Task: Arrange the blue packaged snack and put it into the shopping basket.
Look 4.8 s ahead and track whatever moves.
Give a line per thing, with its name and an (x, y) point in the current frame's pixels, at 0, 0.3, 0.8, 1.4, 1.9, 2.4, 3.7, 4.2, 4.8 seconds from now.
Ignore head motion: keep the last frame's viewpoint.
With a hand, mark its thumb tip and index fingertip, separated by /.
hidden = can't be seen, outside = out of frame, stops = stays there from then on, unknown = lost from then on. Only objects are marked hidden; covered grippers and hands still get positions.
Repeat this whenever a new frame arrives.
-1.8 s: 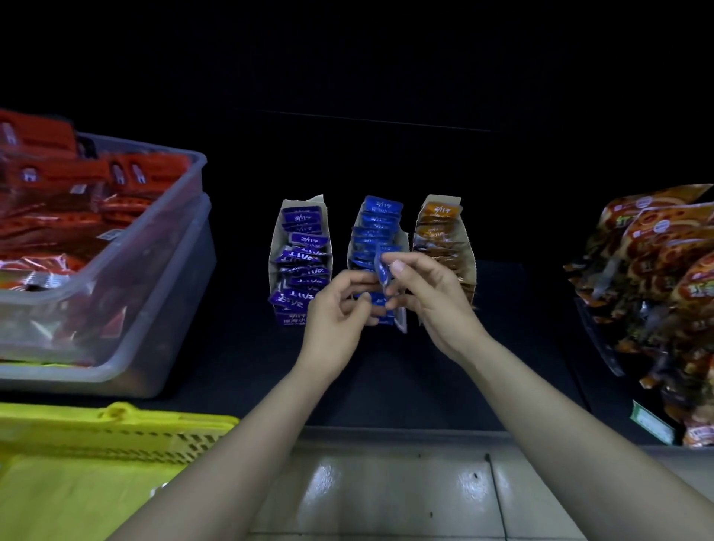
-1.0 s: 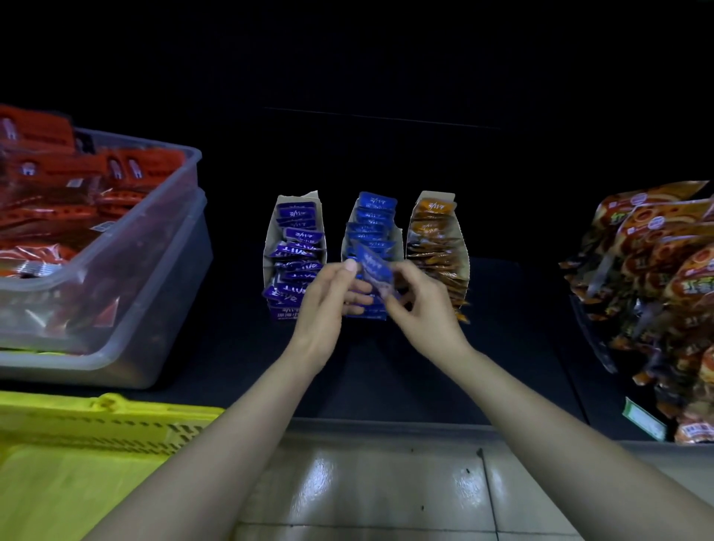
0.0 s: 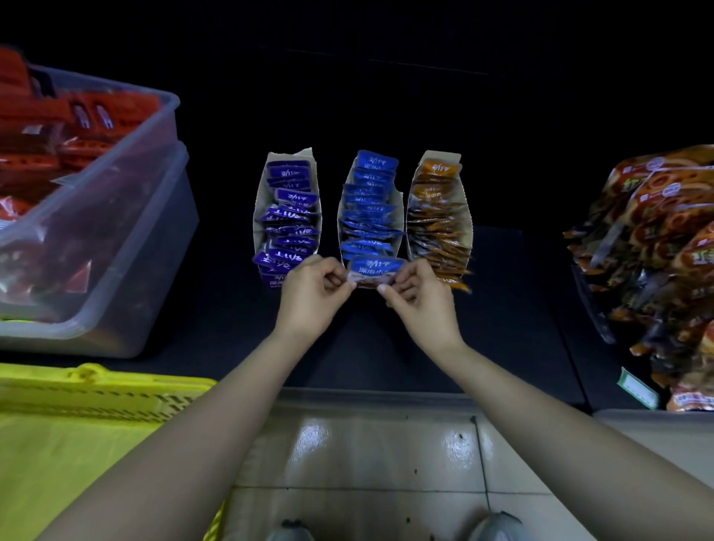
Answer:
blue and white snack packet: (373, 271) (369, 245) (368, 251) (374, 259) (373, 274) (368, 275) hidden hidden hidden
blue and white snack packet: hidden hidden hidden hidden hidden (368, 261) (388, 247) (394, 251) (397, 252)
left hand: (353, 283)/(347, 283) (350, 257)/(345, 257) (355, 258)/(349, 257) (363, 264)/(350, 262) (362, 277)/(354, 275) (363, 275)/(351, 261) (386, 273)/(365, 245) (386, 254)/(391, 241) (390, 273)/(390, 247)
right hand: (380, 286)/(398, 282) (384, 269)/(383, 260) (383, 269)/(382, 265) (384, 261)/(401, 252) (398, 271)/(386, 261) (384, 256)/(392, 245) (413, 240)/(424, 240) (414, 235)/(422, 226) (392, 232)/(413, 227)

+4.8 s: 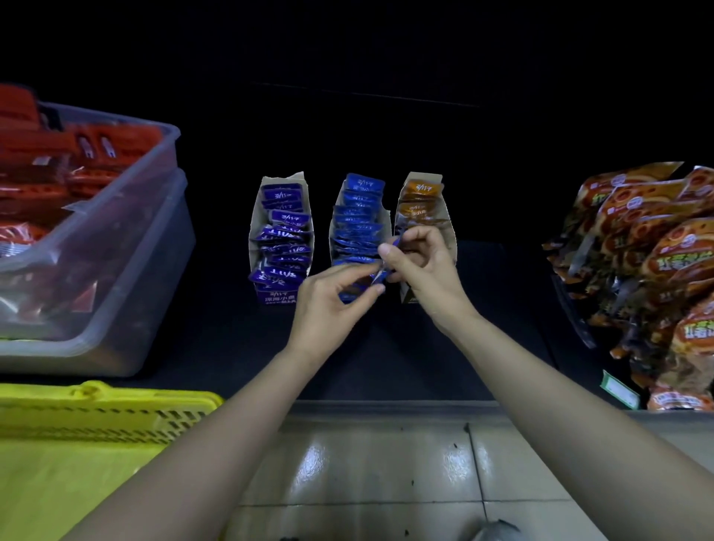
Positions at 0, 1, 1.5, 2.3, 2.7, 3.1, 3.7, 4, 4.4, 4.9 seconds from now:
blue and white snack packet: (385, 265) (380, 265) (383, 258) (368, 280) (357, 281) hidden hidden hidden hidden hidden
blue and white snack packet: hidden hidden hidden hidden hidden hidden (364, 269) (361, 275) (389, 257) (390, 242)
left hand: (380, 286)/(379, 261) (340, 299)/(338, 289) (346, 293)/(340, 296) (347, 294)/(330, 286) (351, 296)/(342, 282) (356, 296)/(346, 288) (358, 292)/(338, 278) (356, 293)/(340, 280) (354, 287)/(339, 272) (376, 267)/(376, 248)
right hand: (380, 247)/(399, 242) (397, 259)/(398, 250) (408, 249)/(413, 242) (393, 273)/(392, 270) (372, 287)/(369, 283) (373, 284)/(370, 260) (387, 262)/(385, 264) (377, 284)/(374, 275) (414, 237)/(415, 243) (428, 220)/(408, 228)

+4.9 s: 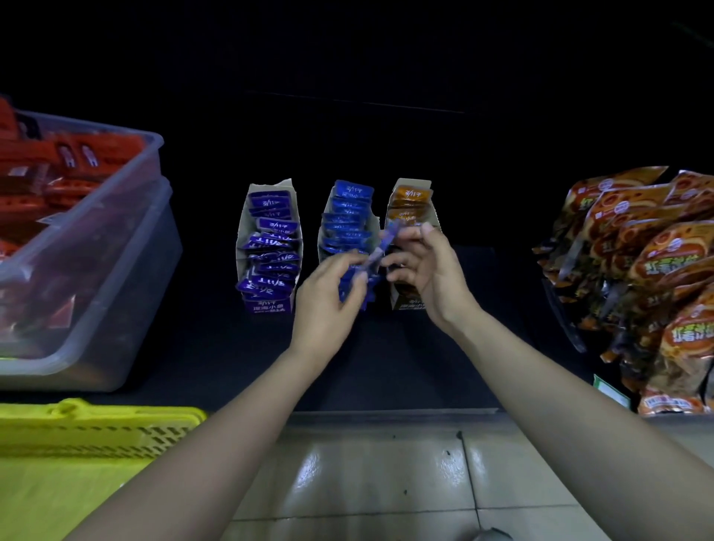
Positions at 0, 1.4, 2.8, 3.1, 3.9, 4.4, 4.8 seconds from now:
blue and white snack packet: (377, 251) (378, 263) (343, 286) hidden hidden hidden hidden
blue and white snack packet: hidden hidden hidden hidden (352, 280) (365, 258) (358, 263)
left hand: (364, 276)/(364, 257) (336, 302)/(332, 290) (343, 291)/(333, 284) (341, 293)/(336, 288) (339, 297)/(335, 287) (352, 272)/(348, 251) (338, 255)/(346, 259)
right hand: (415, 228)/(395, 236) (395, 260)/(405, 249) (356, 291)/(354, 281) (363, 293)/(367, 287) (377, 278)/(371, 275) (386, 244)/(389, 235) (375, 254)/(377, 218)

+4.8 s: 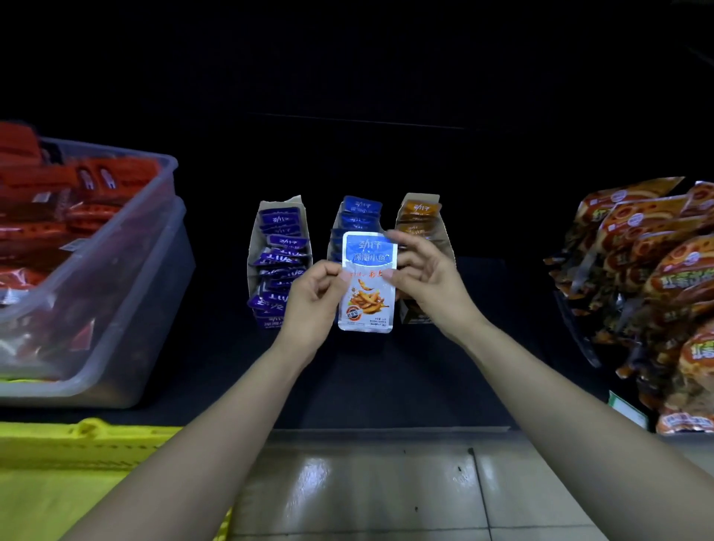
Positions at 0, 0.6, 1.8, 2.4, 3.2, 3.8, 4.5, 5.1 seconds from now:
blue and white snack packet: (367, 282) (317, 300) (182, 518) stops
blue and white snack packet: hidden hidden hidden hidden hidden (357, 301) (375, 275) (372, 277)
left hand: (347, 274)/(355, 278) (308, 290)/(309, 287) (123, 515)/(121, 492) (313, 321)/(315, 302) (343, 323)/(350, 306) (345, 320)/(349, 305) (353, 311)/(346, 291) (365, 283)/(364, 276)
right hand: (384, 273)/(386, 237) (325, 289)/(324, 237) (182, 448)/(154, 419) (360, 280)/(347, 276) (366, 295)/(368, 288) (362, 294)/(370, 289) (399, 261)/(395, 262) (394, 258)/(398, 250)

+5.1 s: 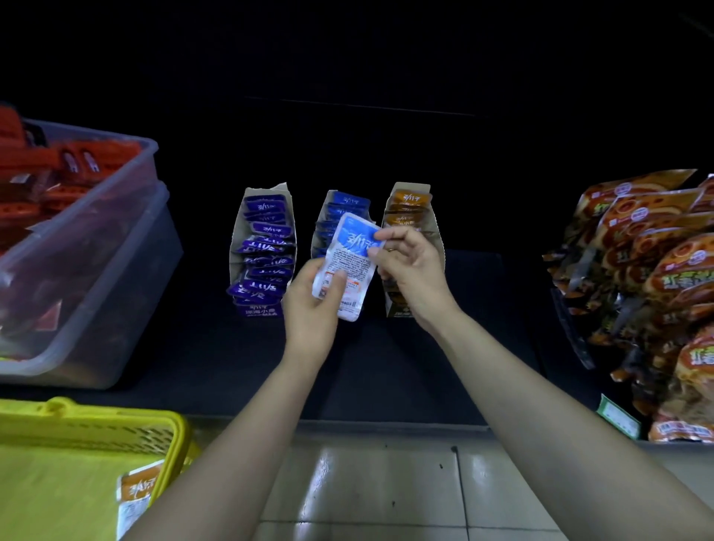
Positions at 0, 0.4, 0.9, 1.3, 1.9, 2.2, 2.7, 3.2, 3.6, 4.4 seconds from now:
blue and white snack packet: (348, 267) (360, 259) (357, 255) (353, 254) (349, 286) (340, 289) (337, 292) hidden hidden hidden
blue and white snack packet: hidden hidden hidden hidden hidden hidden hidden (334, 278) (338, 269) (360, 256)
left hand: (341, 273)/(341, 266) (350, 276)/(351, 255) (319, 322)/(318, 302) (318, 324)/(320, 302) (319, 318)/(317, 295) (323, 317)/(318, 292) (323, 314)/(324, 282) (323, 305)/(325, 300) (325, 297)/(325, 290) (365, 294)/(343, 258)
right hand: (371, 248)/(376, 240) (368, 240)/(378, 236) (381, 246)/(388, 237) (379, 248)/(386, 239) (363, 279)/(359, 272) (364, 285)/(364, 284) (360, 289)/(352, 288) (340, 290)/(345, 272) (360, 265)/(359, 263) (387, 240)/(396, 248)

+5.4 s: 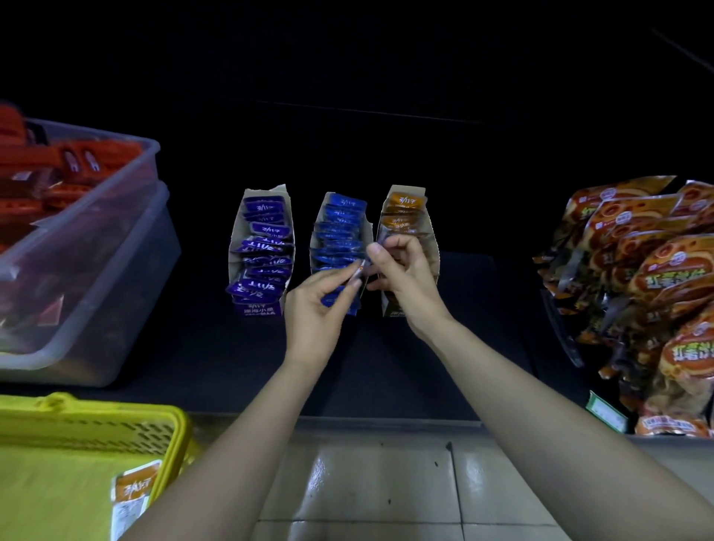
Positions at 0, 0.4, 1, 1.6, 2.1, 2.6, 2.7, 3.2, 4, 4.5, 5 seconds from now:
blue and white snack packet: (367, 265) (370, 263) (344, 271) (338, 277) hidden hidden hidden hidden hidden hidden hidden
blue and white snack packet: hidden hidden hidden hidden hidden (336, 270) (336, 270) (339, 271) (346, 253) (346, 248) (337, 246)
left hand: (356, 282)/(355, 262) (354, 303)/(344, 276) (323, 320)/(325, 294) (325, 312)/(322, 274) (330, 323)/(329, 279) (327, 321)/(330, 281) (328, 321)/(331, 279) (332, 319)/(332, 274) (343, 292)/(330, 251) (339, 282)/(331, 243) (325, 249)/(335, 242)
right hand: (371, 250)/(382, 244) (396, 256)/(396, 243) (363, 267)/(358, 263) (349, 279)/(345, 276) (347, 272)/(351, 266) (355, 268)/(356, 265) (355, 268)/(357, 269) (361, 264)/(359, 265) (373, 242)/(371, 245) (377, 240)/(372, 242) (351, 249)/(360, 243)

